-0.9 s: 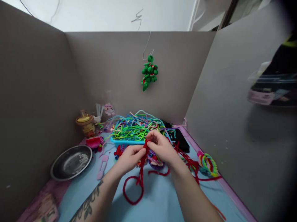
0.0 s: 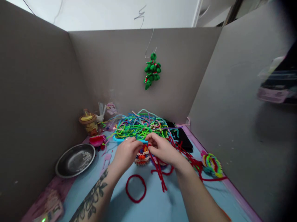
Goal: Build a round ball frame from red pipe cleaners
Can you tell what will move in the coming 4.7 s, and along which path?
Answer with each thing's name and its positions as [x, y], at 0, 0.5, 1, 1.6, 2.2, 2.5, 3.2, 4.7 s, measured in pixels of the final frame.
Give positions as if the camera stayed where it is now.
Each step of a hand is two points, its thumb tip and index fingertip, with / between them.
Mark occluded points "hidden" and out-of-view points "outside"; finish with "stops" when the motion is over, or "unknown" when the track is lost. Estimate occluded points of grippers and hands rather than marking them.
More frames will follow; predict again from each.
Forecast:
bunch of red pipe cleaners: [157, 164] [150, 141] [145, 140] [151, 145] [135, 157] [138, 167] [150, 169] [153, 137]
left hand: [141, 147]/[144, 149] [145, 144]/[145, 153] [124, 129]/[126, 130] [145, 142]/[149, 145] [135, 136]/[139, 141] [147, 147]/[149, 156] [150, 149]/[147, 161] [141, 147]/[145, 141]
right hand: [150, 148]/[145, 142] [153, 136]/[154, 134] [150, 142]/[149, 141] [152, 138]/[151, 139] [143, 146]/[141, 141] [150, 136]/[150, 136] [149, 146]/[147, 141] [177, 124]/[179, 127]

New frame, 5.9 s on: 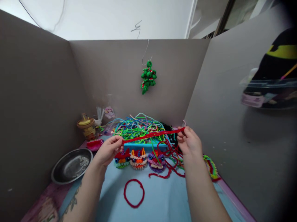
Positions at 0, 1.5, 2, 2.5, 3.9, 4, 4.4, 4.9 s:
bunch of red pipe cleaners: [151, 135] [139, 138] [138, 137] [145, 148] [126, 142] [120, 138] [121, 141] [117, 141]
left hand: [124, 140]/[122, 141] [108, 134]/[107, 137] [112, 134]/[108, 135] [144, 152]/[148, 145] [129, 138]/[131, 139] [121, 133]/[121, 132] [113, 134]/[114, 132] [106, 134]/[106, 131]
right hand: [183, 125]/[186, 129] [170, 127]/[171, 130] [171, 127]/[172, 130] [153, 133]/[155, 138] [152, 136]/[152, 133] [151, 135]/[150, 135] [144, 145]/[138, 144] [143, 147]/[146, 152]

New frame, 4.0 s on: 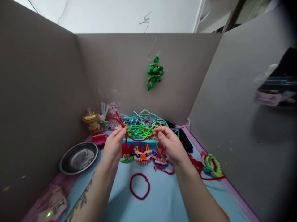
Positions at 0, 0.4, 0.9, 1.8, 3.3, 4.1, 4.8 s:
bunch of red pipe cleaners: [126, 133] [126, 136] [122, 136] [123, 136] [149, 148] [157, 166] [148, 179]
left hand: [127, 128]/[126, 127] [118, 129]/[119, 127] [111, 129]/[111, 126] [110, 129]/[110, 128] [141, 140]/[140, 139] [155, 174]/[156, 185] [152, 171]/[155, 176]
right hand: [157, 131]/[155, 131] [149, 141]/[144, 140] [148, 143]/[151, 148] [152, 150]/[150, 152] [159, 164]/[153, 160] [154, 167]/[154, 168] [148, 181]/[151, 190]

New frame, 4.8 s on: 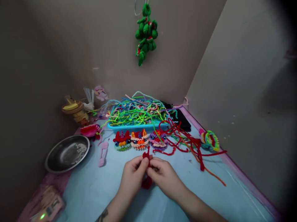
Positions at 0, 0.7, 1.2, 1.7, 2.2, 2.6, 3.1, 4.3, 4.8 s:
bunch of red pipe cleaners: [147, 165] [146, 168] [143, 191] [179, 195] [173, 195] [139, 165] [153, 160] [163, 177] [166, 172]
left hand: [150, 158]/[154, 161] [147, 156]/[150, 162] [157, 173]/[155, 189] [146, 167]/[159, 162] [145, 163]/[151, 157] [153, 168]/[155, 154] [141, 166]/[145, 168] [159, 181]/[160, 188] [153, 179]/[155, 182]
right hand: [147, 167]/[150, 176] [147, 172]/[146, 177] [155, 172]/[149, 173] [180, 179]/[177, 181] [174, 176]/[171, 179] [158, 162]/[156, 164] [155, 171]/[159, 148] [187, 147]/[182, 168] [190, 139]/[185, 155]

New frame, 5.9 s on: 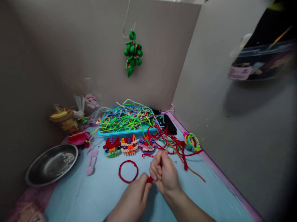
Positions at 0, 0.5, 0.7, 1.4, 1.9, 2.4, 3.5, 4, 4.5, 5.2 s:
bunch of red pipe cleaners: [150, 179] [141, 168] [142, 168] [142, 168] [141, 167] [143, 168] [128, 179] [147, 179] [137, 181] [133, 165]
small metal scissors: hidden hidden hidden hidden hidden hidden [141, 165] [141, 170] [151, 163] [147, 175]
left hand: [149, 183]/[150, 189] [141, 173]/[142, 182] [140, 172]/[140, 181] [139, 173]/[140, 179] [140, 172]/[139, 178] [140, 173]/[141, 178] [128, 162]/[132, 160] [138, 176]/[146, 174] [138, 176]/[143, 165] [136, 164]/[138, 172]
right hand: [165, 148]/[160, 163] [168, 151]/[164, 151] [166, 150]/[163, 148] [163, 147]/[162, 146] [160, 148]/[160, 142] [157, 145]/[157, 140] [151, 150]/[151, 153] [144, 170]/[142, 175] [147, 168]/[145, 166] [167, 185]/[141, 213]

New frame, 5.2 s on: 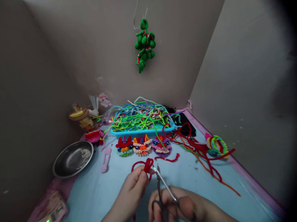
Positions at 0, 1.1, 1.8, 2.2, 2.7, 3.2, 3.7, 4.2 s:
bunch of red pipe cleaners: [146, 170] [142, 185] [147, 185] [146, 186] [141, 187] [145, 188] [151, 186] [153, 181]
small metal scissors: [163, 186] [165, 192] [163, 186] [162, 184] [166, 191] stops
left hand: [149, 169]/[152, 178] [148, 177]/[148, 191] [152, 180]/[150, 197] [153, 179]/[150, 194] [147, 174]/[144, 186] [152, 180]/[149, 192] [155, 183]/[155, 199] [156, 179]/[153, 197]
right hand: [192, 207]/outside outside [190, 203]/[156, 207] [184, 198]/[165, 203] [191, 197]/outside [189, 199]/outside [194, 209]/[160, 215] outside/[158, 202]

